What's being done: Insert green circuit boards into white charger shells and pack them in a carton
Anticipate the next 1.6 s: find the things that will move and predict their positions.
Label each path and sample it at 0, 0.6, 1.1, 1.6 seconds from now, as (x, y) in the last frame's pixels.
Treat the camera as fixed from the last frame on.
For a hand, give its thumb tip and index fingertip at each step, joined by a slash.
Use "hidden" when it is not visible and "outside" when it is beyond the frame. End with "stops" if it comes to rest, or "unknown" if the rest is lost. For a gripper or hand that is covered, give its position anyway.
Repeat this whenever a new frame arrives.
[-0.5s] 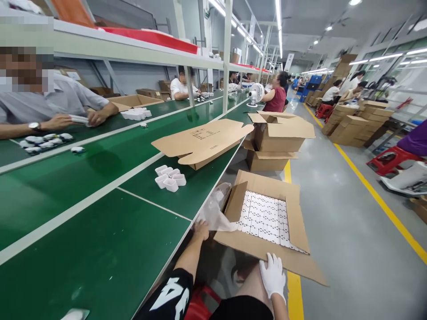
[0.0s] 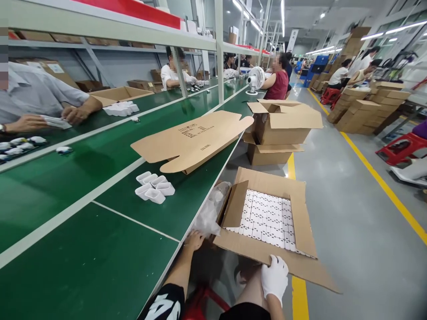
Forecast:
left hand: (207, 237)/(204, 232) (215, 228)/(212, 225) (214, 230)/(213, 224) (218, 233)/(215, 229)

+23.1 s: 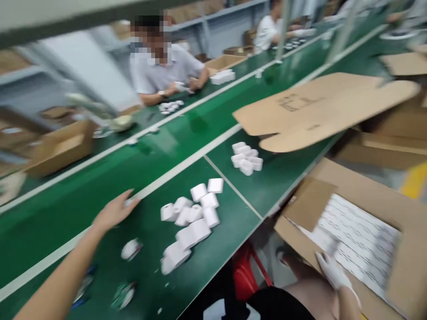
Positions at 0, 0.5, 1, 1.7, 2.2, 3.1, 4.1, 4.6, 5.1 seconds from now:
bunch of white charger shells: hidden hidden hidden hidden (327, 224) (326, 228) (182, 222) (169, 201) (192, 203)
right hand: (310, 253)/(312, 251) (294, 211)/(298, 205) (333, 228)/(339, 223) (334, 230)/(338, 223) (325, 233)/(331, 222) (325, 234)/(330, 227) (192, 227)/(184, 201) unknown

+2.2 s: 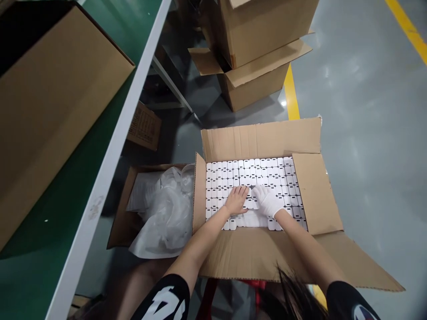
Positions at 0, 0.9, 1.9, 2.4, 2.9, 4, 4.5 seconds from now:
bunch of white charger shells: hidden hidden hidden hidden hidden (264, 221) (251, 233)

